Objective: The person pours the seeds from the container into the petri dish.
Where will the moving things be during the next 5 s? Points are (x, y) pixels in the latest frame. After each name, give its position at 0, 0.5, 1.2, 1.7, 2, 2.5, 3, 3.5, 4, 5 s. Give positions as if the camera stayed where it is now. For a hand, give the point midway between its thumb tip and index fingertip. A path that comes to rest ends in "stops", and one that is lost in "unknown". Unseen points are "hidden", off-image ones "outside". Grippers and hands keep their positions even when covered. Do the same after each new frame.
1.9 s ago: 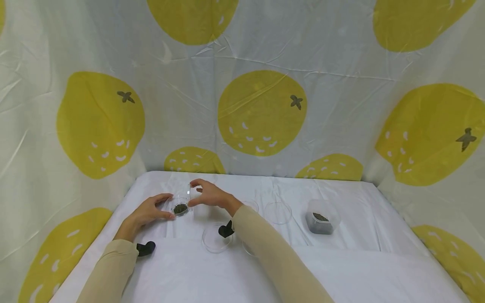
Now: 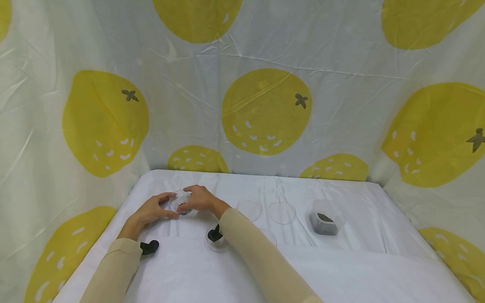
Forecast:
left hand: (181, 206) (181, 206) (181, 206) (181, 206) (180, 206) (181, 205) (178, 200) (179, 188) (186, 184) (211, 181)
right hand: (184, 201) (187, 203) (187, 204) (187, 204) (188, 204) (190, 200) (194, 193) (201, 185) (212, 179) (243, 174)

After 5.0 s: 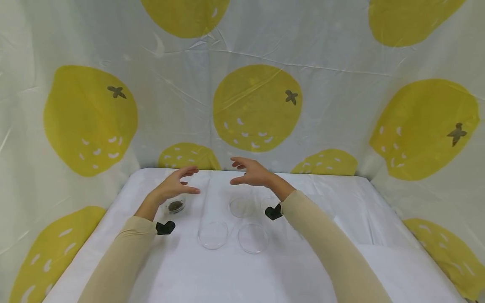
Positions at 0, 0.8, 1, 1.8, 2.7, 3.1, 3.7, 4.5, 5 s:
clear square seed container: (317, 212) (317, 212) (317, 212) (317, 212) (317, 212) (317, 212) (319, 212) (316, 207) (310, 202)
left hand: (203, 179) (228, 191) (233, 195) (238, 204) (241, 206) stops
right hand: (234, 171) (274, 171) (284, 173) (311, 185) (327, 192) (329, 200) (326, 211) (322, 207) (316, 200)

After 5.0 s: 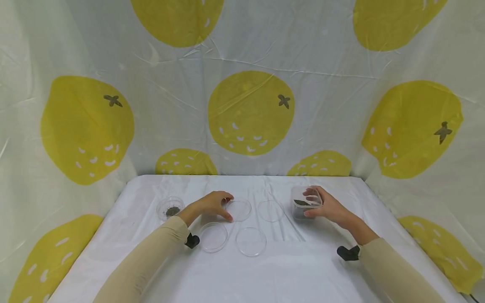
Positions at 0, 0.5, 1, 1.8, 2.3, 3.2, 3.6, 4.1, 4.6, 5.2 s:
clear square seed container: (305, 203) (297, 194) (284, 190) (268, 189) (261, 188) (255, 190) (252, 190) (251, 192) stops
right hand: (311, 201) (302, 194) (289, 188) (274, 186) (267, 187) (261, 189) (259, 190) (257, 192) stops

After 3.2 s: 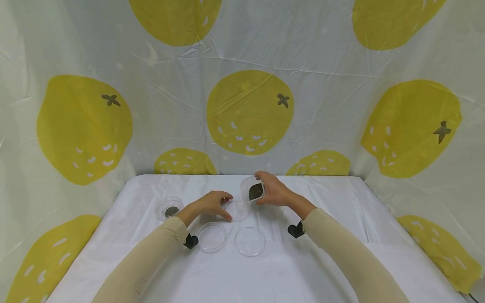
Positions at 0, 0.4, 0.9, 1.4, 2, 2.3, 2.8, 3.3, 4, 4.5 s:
clear square seed container: (254, 189) (251, 190) (250, 192) (248, 193) (247, 194) (247, 194) stops
right hand: (260, 189) (258, 190) (256, 191) (255, 192) (253, 192) stops

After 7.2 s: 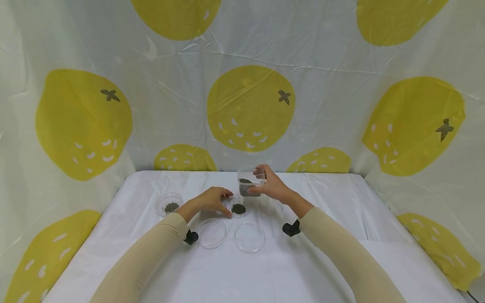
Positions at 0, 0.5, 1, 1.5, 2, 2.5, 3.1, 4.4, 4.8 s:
clear square seed container: (252, 181) (253, 182) (267, 184) (286, 189) (303, 196) (311, 201) stops
right hand: (256, 178) (258, 179) (272, 182) (291, 188) (310, 194) (318, 200) (318, 201) (319, 184) (301, 179)

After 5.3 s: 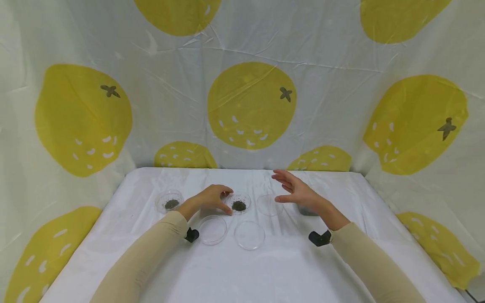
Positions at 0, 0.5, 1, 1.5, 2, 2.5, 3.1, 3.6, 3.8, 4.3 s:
clear petri dish lid: (269, 205) (269, 205) (269, 205) (270, 205) (270, 205) (267, 204) (264, 202) (261, 195) (258, 193) (249, 191)
right hand: (280, 186) (276, 196) (278, 203) (276, 206) (275, 205) (272, 204) (268, 202) (264, 194) (262, 193) (253, 190)

